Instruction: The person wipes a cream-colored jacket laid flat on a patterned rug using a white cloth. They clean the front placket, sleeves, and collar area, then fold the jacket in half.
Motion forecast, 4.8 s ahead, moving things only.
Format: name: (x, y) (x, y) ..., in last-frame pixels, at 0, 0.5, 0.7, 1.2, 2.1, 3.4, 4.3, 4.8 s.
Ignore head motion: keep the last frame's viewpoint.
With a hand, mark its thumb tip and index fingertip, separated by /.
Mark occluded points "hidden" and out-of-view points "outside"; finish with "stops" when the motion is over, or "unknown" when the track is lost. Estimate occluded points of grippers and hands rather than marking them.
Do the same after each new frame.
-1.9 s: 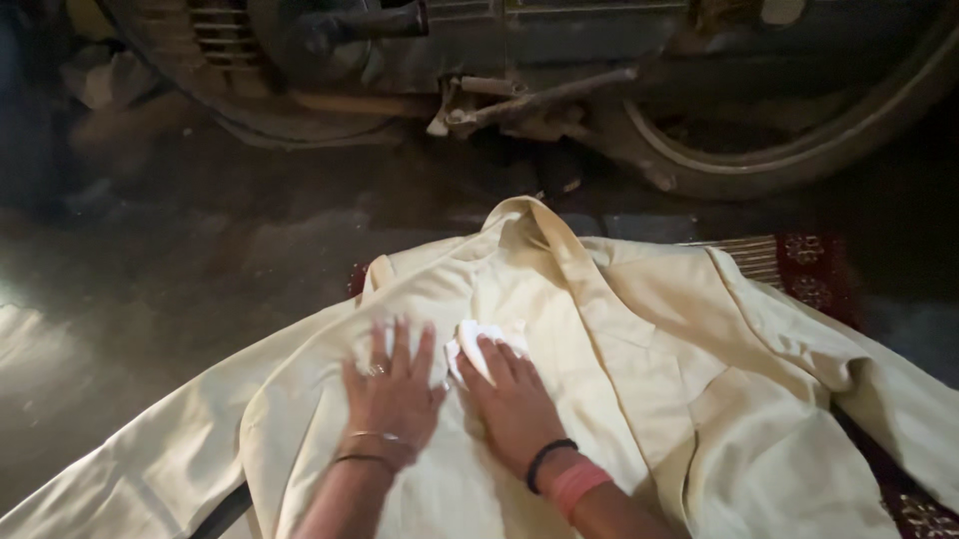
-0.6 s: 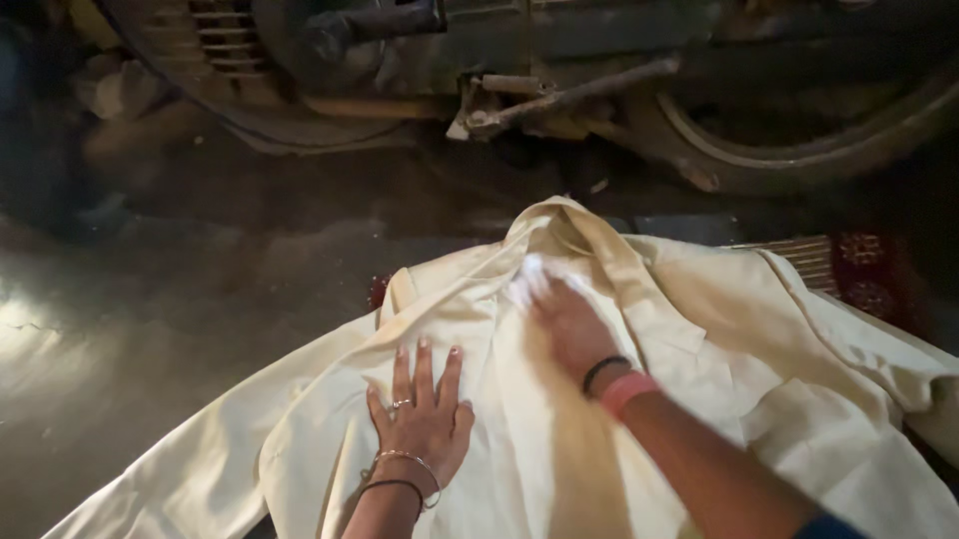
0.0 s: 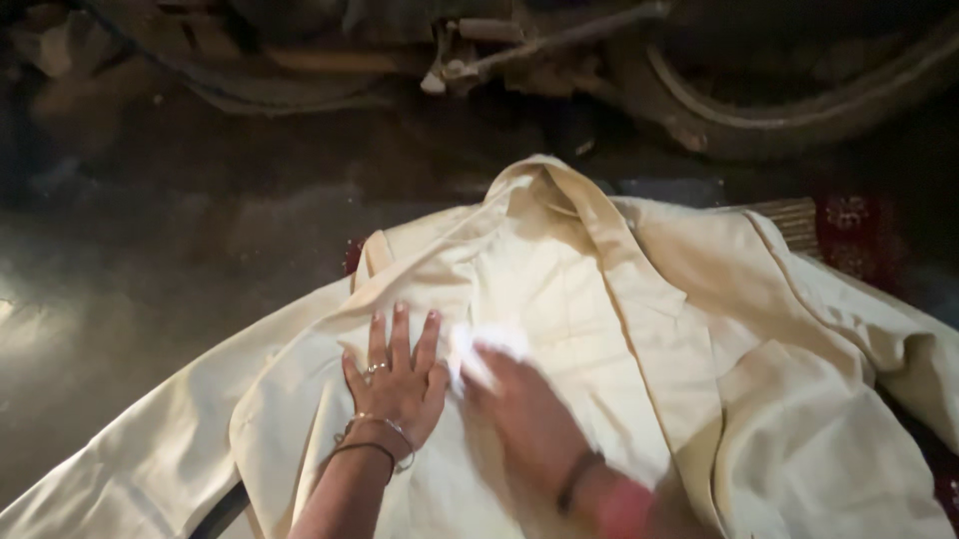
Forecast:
white cloth: (485, 347) (419, 472) (448, 490) outside (512, 414) outside outside outside
cream-colored jacket: (547, 412) (547, 412) (547, 412) (547, 412) (547, 412) (547, 412) (521, 471) (620, 487)
left hand: (436, 371)/(429, 319) (422, 370)/(427, 323) (428, 374)/(426, 343) (427, 403)/(420, 361) outside/(319, 487) outside (672, 525)/(676, 493) outside
right hand: (496, 422)/(464, 384) (465, 470)/(428, 426) (563, 406)/(537, 357) (494, 537)/(452, 503) (499, 471)/(475, 421) outside outside outside

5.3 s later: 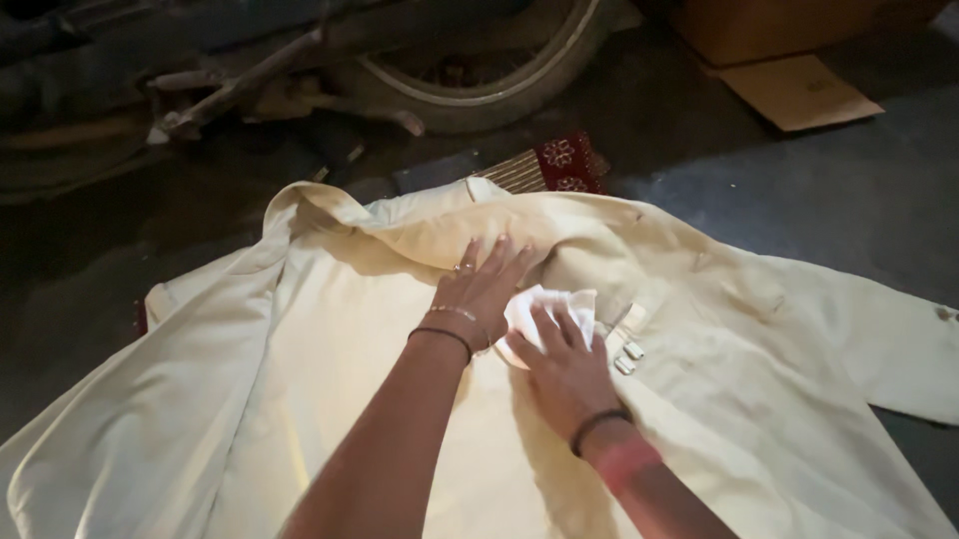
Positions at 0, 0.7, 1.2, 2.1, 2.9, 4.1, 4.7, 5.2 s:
white cloth: (547, 317) (622, 307) (539, 253) (572, 268) (485, 214) (590, 253) (665, 282) (872, 381)
left hand: (495, 310)/(531, 245) (502, 316)/(537, 250) (483, 294)/(494, 257) (447, 312)/(445, 255) (440, 305)/(409, 245) (475, 309)/(480, 246) (563, 346)/(565, 281) (536, 338)/(570, 284)
right hand: (537, 373)/(515, 333) (607, 360)/(597, 310) (517, 293)/(512, 247) (542, 302)/(554, 269) (497, 263)/(471, 218) (581, 304)/(572, 263) (660, 391)/(655, 372) (813, 435)/(844, 372)

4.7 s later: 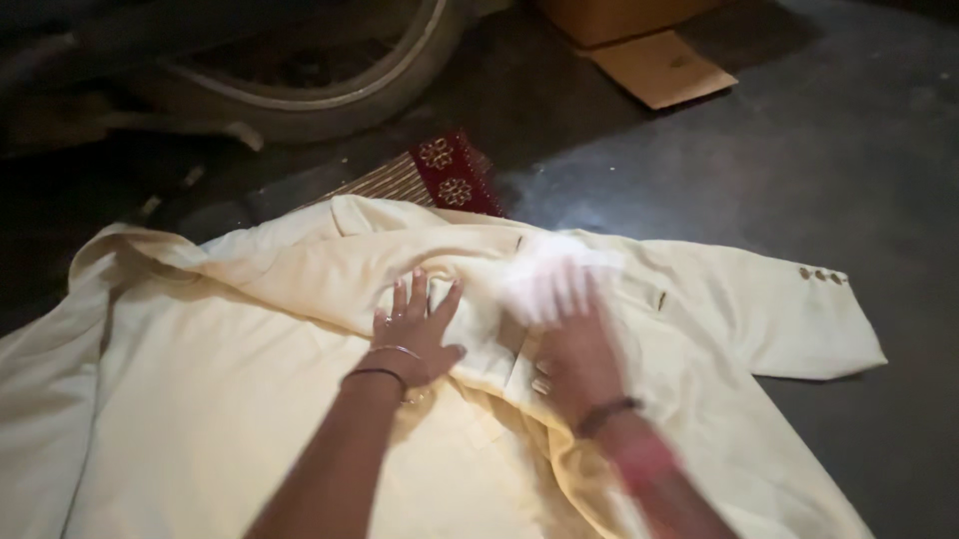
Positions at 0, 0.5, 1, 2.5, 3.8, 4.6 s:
white cloth: (554, 274) (734, 350) (642, 375) (731, 421) (622, 425) (627, 430)
cream-colored jacket: (352, 427) (352, 427) (352, 427) (352, 427) (387, 413) (397, 419)
left hand: (459, 355)/(455, 285) (428, 350)/(457, 290) (453, 412)/(468, 340) (466, 443)/(468, 368) (583, 427)/(578, 407) (584, 431)/(581, 412)
right hand: (559, 384)/(555, 365) (692, 408)/(711, 346) (684, 441)/(640, 378) (744, 477)/(740, 406) (725, 443)/(754, 401) (882, 380)/(930, 346)

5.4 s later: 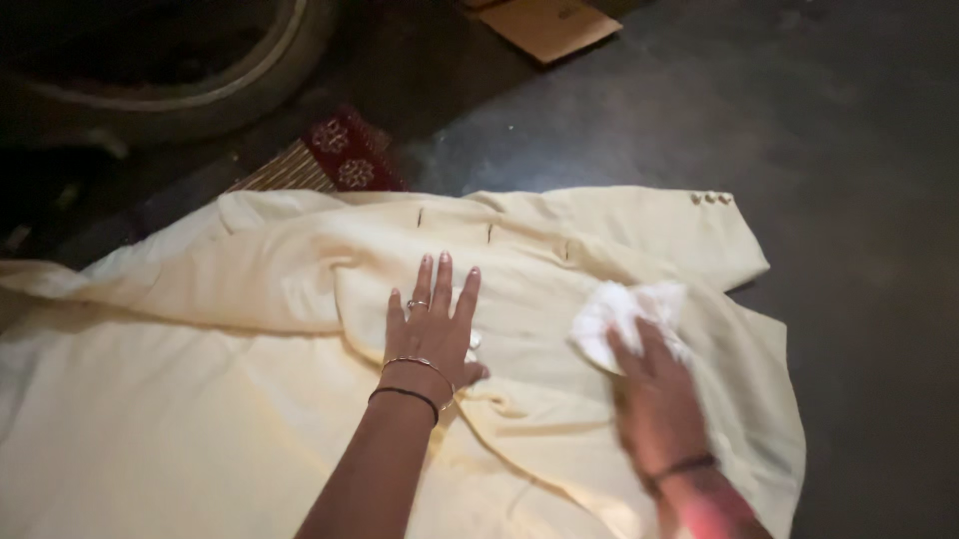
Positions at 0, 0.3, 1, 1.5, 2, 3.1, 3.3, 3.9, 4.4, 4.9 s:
white cloth: (626, 322) (550, 290) (522, 252) (550, 256) (760, 286) (701, 399) (611, 403) (698, 412) (685, 364) (755, 281)
left hand: (483, 375)/(473, 269) (499, 390)/(480, 271) (502, 367)/(469, 271) (504, 368)/(469, 261) (502, 368)/(465, 264) (510, 417)/(492, 353) (597, 492)/(565, 410) (602, 505)/(570, 409) (606, 509)/(577, 411) (612, 513)/(580, 410)
right hand: (630, 387)/(614, 333) (517, 340)/(523, 276) (519, 298)/(496, 251) (522, 321)/(521, 265) (697, 333)/(737, 275) (730, 444)/(682, 389) (653, 470)/(607, 410) (721, 469)/(680, 399) (676, 405)/(657, 357) (766, 325)/(750, 270)

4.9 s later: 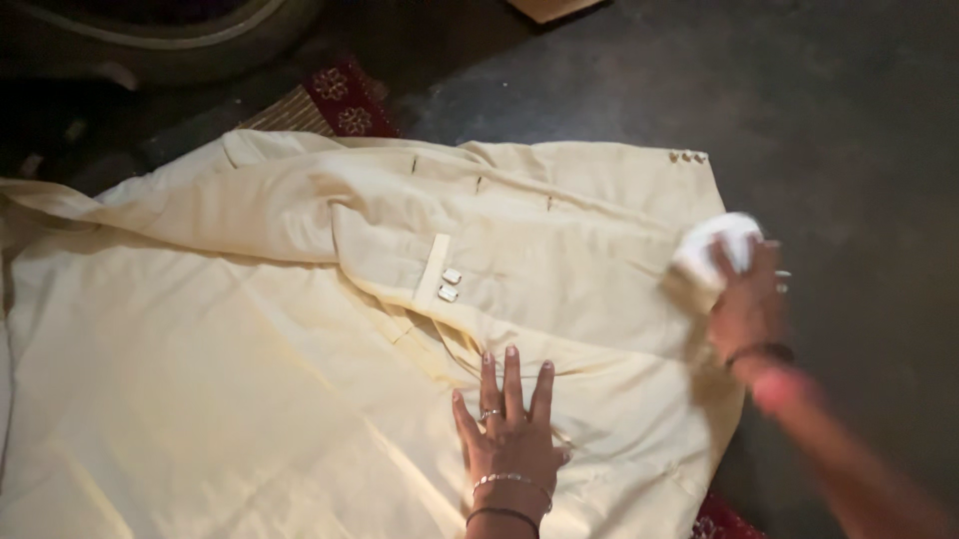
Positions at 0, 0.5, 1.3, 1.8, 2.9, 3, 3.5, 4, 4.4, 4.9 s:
white cloth: (718, 249) (707, 249) (569, 317) (651, 241) (636, 308) (573, 394) (656, 347) (603, 386) (660, 388) (569, 388)
left hand: (569, 451)/(547, 358) (561, 451)/(541, 358) (554, 444)/(537, 356) (548, 436)/(501, 342) outside/(410, 434) outside/(463, 444) outside/(504, 476) outside outside/(497, 448) outside/(503, 455)
right hand: (725, 290)/(714, 238) (702, 288)/(699, 230) (604, 361)/(568, 308) (672, 286)/(647, 231) (673, 358)/(632, 300) (609, 436)/(567, 401) (695, 392)/(649, 342) (616, 430)/(582, 380) (670, 436)/(645, 379) (597, 427)/(563, 385)

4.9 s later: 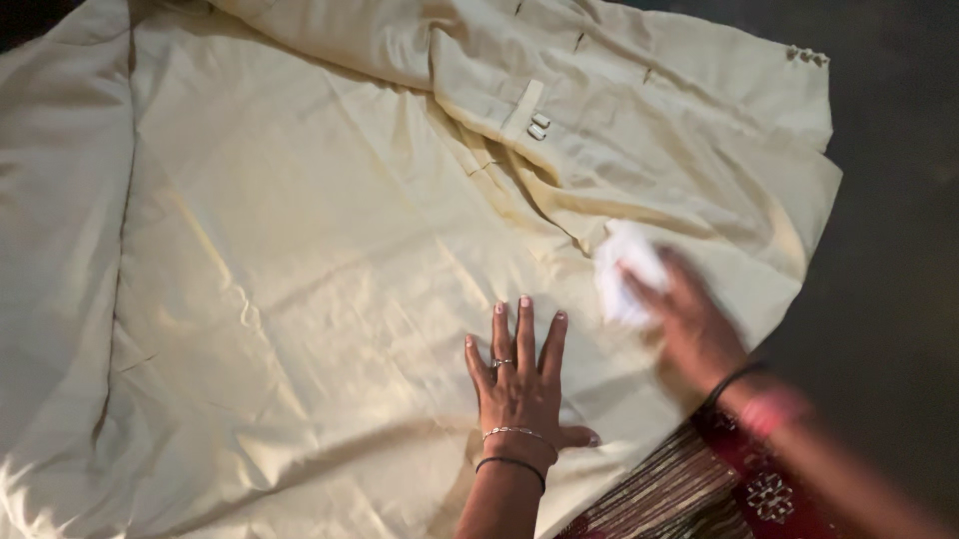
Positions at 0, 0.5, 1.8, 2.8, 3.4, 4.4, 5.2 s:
white cloth: (628, 274) (512, 273) (309, 298) (253, 234) (244, 236) (308, 128) (388, 163)
left hand: (594, 449)/(556, 313) (430, 356)/(369, 285) (292, 370)/(258, 320) (195, 351)/(160, 306) (171, 361)/(150, 313) (181, 358)/(141, 314) (101, 360)/(16, 301)
right hand: (647, 314)/(623, 269) (516, 332)/(485, 272) (341, 331)/(295, 316) (291, 305)/(254, 234) (277, 293)/(248, 250) (332, 170)/(293, 135) (404, 152)/(387, 139)

